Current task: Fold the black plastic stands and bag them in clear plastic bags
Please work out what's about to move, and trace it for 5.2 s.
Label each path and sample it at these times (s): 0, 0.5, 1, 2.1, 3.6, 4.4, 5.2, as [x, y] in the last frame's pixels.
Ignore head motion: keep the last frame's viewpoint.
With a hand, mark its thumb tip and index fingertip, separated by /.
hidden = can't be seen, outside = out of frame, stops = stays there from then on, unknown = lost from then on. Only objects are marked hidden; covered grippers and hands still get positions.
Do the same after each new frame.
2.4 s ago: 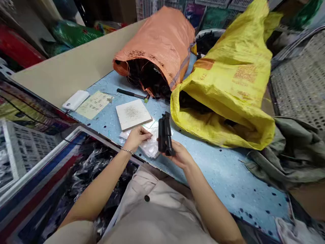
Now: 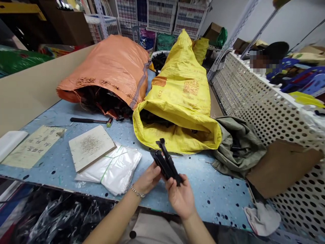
black plastic stand: [167, 163] [161, 175] [159, 176] [169, 186] stops
black plastic stand: hidden hidden hidden [188, 137] [159, 181] [151, 198] [151, 198]
black plastic stand: hidden hidden hidden hidden hidden [157, 162] [153, 174]
left hand: [160, 167]/[168, 157] [164, 166]/[163, 169] [161, 165]/[158, 157] [164, 170]/[165, 162] [154, 174]/[156, 163] [163, 171]/[154, 149] [159, 175]/[163, 169]
right hand: [178, 174]/[167, 174] [169, 147]/[169, 155] [172, 145]/[170, 151] [185, 142]/[185, 140] [182, 132]/[186, 127] [164, 150]/[163, 158] [159, 178]/[164, 182]

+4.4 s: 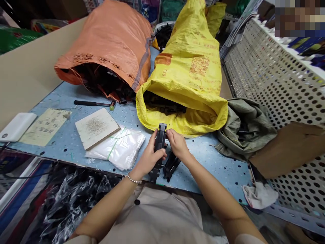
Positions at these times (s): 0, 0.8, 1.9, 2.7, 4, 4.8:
black plastic stand: [160, 142] [156, 153] [156, 140] [158, 162] [169, 148] [169, 148]
black plastic stand: hidden hidden hidden hidden [178, 120] [166, 146]
left hand: [166, 151]/[158, 131] [162, 154]/[166, 150] [162, 131]/[165, 132] [153, 150]/[156, 147] [151, 132]/[154, 139] [160, 135]/[163, 126]
right hand: [167, 132]/[166, 140] [163, 156]/[167, 160] [173, 137]/[173, 140] [171, 112]/[171, 106] [156, 161]/[160, 164] [168, 144]/[158, 143]

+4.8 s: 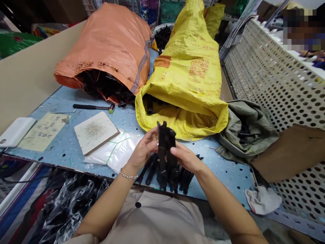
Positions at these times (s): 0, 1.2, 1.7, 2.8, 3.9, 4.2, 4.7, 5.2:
black plastic stand: [187, 179] [189, 172] [191, 170] stops
black plastic stand: [149, 169] [149, 169] [149, 169] [149, 169] [149, 169] [149, 169] [149, 169] [151, 159]
black plastic stand: [166, 150] [148, 162] [145, 166] [115, 144] [134, 142] [123, 164] [96, 183] hidden
clear plastic bag: hidden hidden hidden [115, 162] [117, 156] [119, 152] [100, 175] hidden
left hand: [159, 140]/[163, 129] [153, 156]/[150, 148] [141, 153]/[139, 149] [116, 152]/[114, 154] [105, 155]/[111, 145] [109, 165]/[117, 148] [98, 205]/[109, 191] [96, 193]/[95, 199]
right hand: [168, 149]/[157, 147] [186, 165]/[192, 158] [152, 187]/[153, 166] [125, 149]/[123, 151] [137, 154]/[135, 153] [135, 162]/[129, 172] [121, 194]/[116, 177] [160, 161]/[160, 150]

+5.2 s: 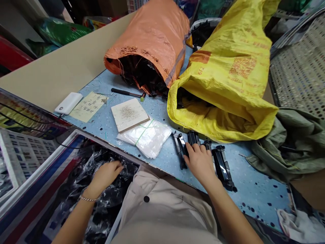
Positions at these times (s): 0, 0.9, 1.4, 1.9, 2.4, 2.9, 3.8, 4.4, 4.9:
black plastic stand: [193, 140] [193, 140] [193, 140] [193, 140] [193, 140] [192, 147] [191, 130] [170, 134] [171, 136]
black plastic stand: [181, 149] [165, 129] [162, 132] [184, 143] [166, 138] hidden hidden hidden hidden
clear plastic bag: hidden [149, 140] [151, 144] [157, 137] [165, 136] hidden hidden hidden hidden
clear plastic bag: hidden hidden hidden hidden hidden hidden [157, 138] [157, 147] [161, 150]
left hand: [123, 168]/[121, 173] [145, 137]/[141, 139] [154, 143]/[148, 145] [146, 141]/[154, 136] [164, 173]/[179, 158] [105, 194]/[102, 196] [155, 136]/[151, 138] [160, 140]/[158, 141] [162, 140]/[158, 137]
right hand: [185, 155]/[186, 144] [165, 137]/[164, 138] [163, 142]/[162, 144] [179, 154]/[174, 153] [164, 158]/[162, 154] [197, 145]/[184, 138] [199, 136]/[196, 134] [176, 142]/[170, 144] [176, 145]/[170, 144]

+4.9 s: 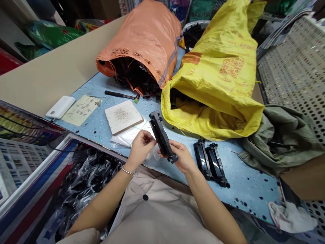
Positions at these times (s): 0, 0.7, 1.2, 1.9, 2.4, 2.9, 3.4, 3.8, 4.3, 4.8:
black plastic stand: [203, 159] [203, 159] [203, 159] [203, 159] [205, 163] [190, 167] [187, 157] [156, 132] [164, 133] [157, 148]
black plastic stand: [163, 137] [170, 130] [173, 129] [189, 148] [100, 190] hidden hidden hidden hidden hidden
clear plastic bag: [154, 150] [158, 149] [155, 135] [186, 137] [100, 187] hidden hidden hidden hidden hidden
clear plastic bag: hidden hidden hidden hidden hidden hidden [151, 138] [145, 143] [149, 140] [151, 135]
left hand: [155, 141]/[151, 138] [149, 146]/[156, 145] [147, 133]/[154, 132] [172, 156]/[190, 143] [103, 197]/[105, 195] [118, 176]/[114, 183] [149, 138]/[147, 140] [146, 135]/[144, 135] [140, 142]/[148, 142] [144, 153]/[154, 137]
right hand: [168, 145]/[163, 144] [174, 141]/[166, 139] [175, 138]/[169, 136] [186, 156]/[183, 160] [195, 154]/[185, 148] [195, 155]/[189, 154] [193, 160]/[190, 158] [156, 140]/[152, 142] [165, 142]/[163, 143] [158, 154]/[157, 157]

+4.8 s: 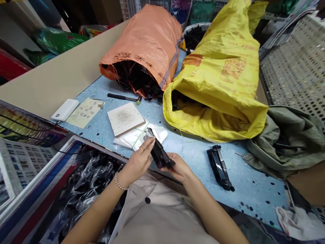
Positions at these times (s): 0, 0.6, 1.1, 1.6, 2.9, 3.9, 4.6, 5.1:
black plastic stand: [220, 167] [220, 167] [220, 167] [188, 158] [160, 132] [137, 153] hidden hidden
black plastic stand: [159, 150] [170, 159] [105, 190] hidden hidden hidden hidden hidden
clear plastic bag: [152, 138] [158, 142] [106, 189] hidden hidden hidden hidden hidden
clear plastic bag: hidden hidden hidden hidden [145, 144] [136, 149] hidden hidden
left hand: [146, 155]/[156, 139] [152, 158]/[161, 140] [110, 192]/[115, 193] unknown
right hand: [160, 157]/[159, 159] [170, 163]/[167, 166] [189, 158]/[184, 152] [198, 176]/[187, 173] [160, 141]/[158, 140] [148, 169]/[147, 164] [188, 137]/[184, 136] [217, 75]/[220, 71]

